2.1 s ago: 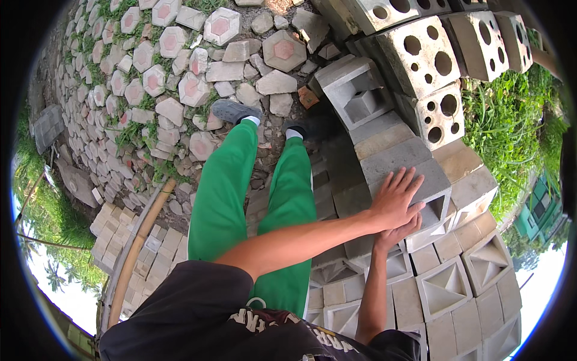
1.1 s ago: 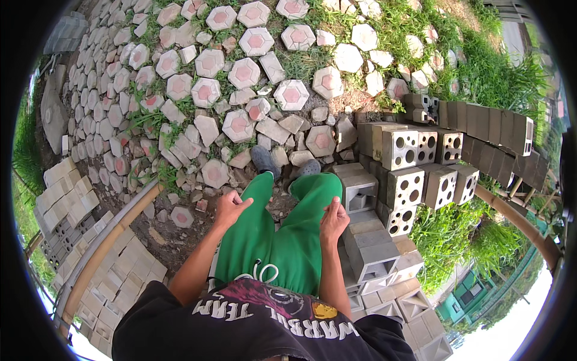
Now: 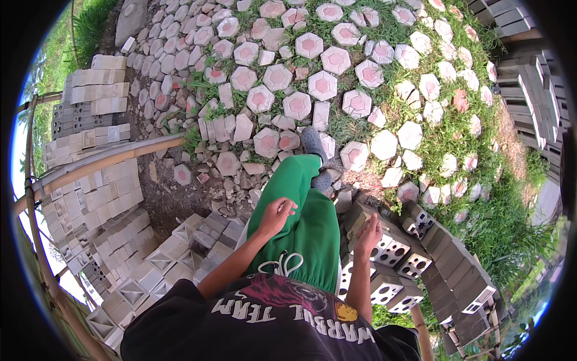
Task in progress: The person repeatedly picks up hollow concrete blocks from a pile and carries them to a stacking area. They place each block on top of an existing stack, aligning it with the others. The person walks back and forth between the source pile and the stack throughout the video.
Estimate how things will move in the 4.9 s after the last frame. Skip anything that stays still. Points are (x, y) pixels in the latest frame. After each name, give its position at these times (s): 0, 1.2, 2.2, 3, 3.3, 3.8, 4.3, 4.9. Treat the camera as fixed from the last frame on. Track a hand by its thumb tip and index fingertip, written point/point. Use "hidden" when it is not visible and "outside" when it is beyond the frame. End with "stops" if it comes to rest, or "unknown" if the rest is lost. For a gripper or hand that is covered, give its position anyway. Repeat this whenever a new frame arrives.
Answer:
left hand: (291, 202)/(294, 207) (311, 10)/(320, 17) outside outside outside outside unknown
right hand: (376, 214)/(369, 224) (350, 9)/(345, 16) outside outside outside outside unknown

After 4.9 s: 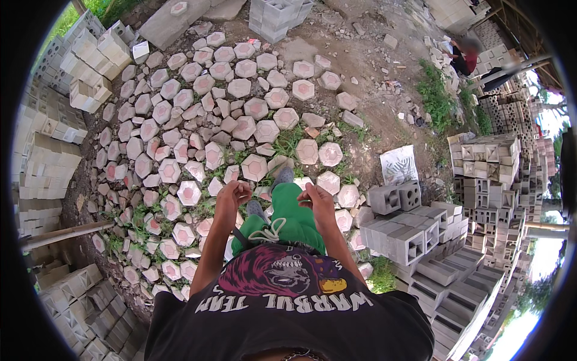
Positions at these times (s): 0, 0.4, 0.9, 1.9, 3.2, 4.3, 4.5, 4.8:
left hand: (235, 181)/(240, 190) (251, 130)/(254, 129) (285, 91)/(285, 92) (271, 25)/(262, 27) outside outside stops
right hand: (310, 185)/(306, 196) (320, 115)/(315, 127) (313, 100)/(310, 103) (299, 25)/(304, 31) outside outside outside outside

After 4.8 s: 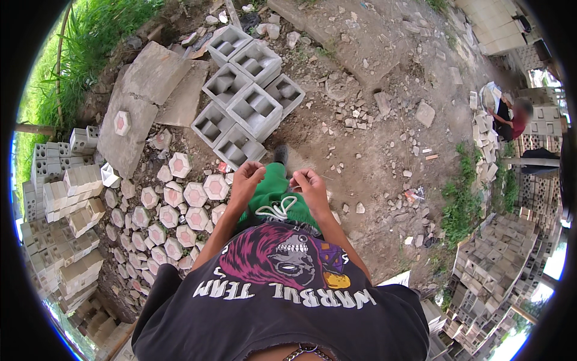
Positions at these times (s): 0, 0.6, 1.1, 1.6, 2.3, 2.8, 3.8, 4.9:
square gray hollow concrete block: (255, 110) (255, 110) (255, 110) (255, 110) (269, 126) (273, 126) (279, 133) (299, 129)
left hand: (264, 169)/(263, 168) (251, 116)/(252, 117) (245, 122)/(245, 124) (244, 124)/(237, 127) (245, 117)/(235, 124) (248, 120)/(239, 130) (237, 129)/(237, 131) (248, 142)/(258, 132)
right hand: (297, 173)/(295, 176) (294, 107)/(294, 111) (273, 103)/(275, 105) (271, 100)/(273, 101) (256, 99)/(262, 96) (258, 92)/(262, 95) (285, 102)/(280, 110) (301, 76)/(293, 91)

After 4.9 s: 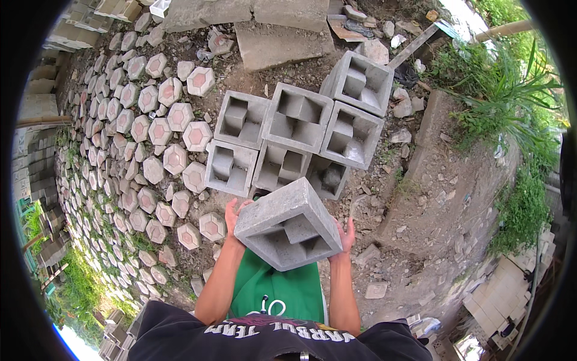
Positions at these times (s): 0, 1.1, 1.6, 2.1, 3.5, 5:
square gray hollow concrete block: (288, 226) (176, 289) (154, 299) (113, 269) (85, 278) (61, 268)
left hand: (233, 197)/(252, 201) (167, 306)/(170, 295) (169, 322)/(166, 310) (135, 300)/(129, 289) (106, 303)/(101, 294) (72, 286)/(72, 279)
right hand: (350, 217)/(326, 214) (164, 236)/(166, 250) (122, 254)/(133, 269) (87, 224)/(97, 239) (66, 250)/(74, 262) (50, 247)/(55, 254)

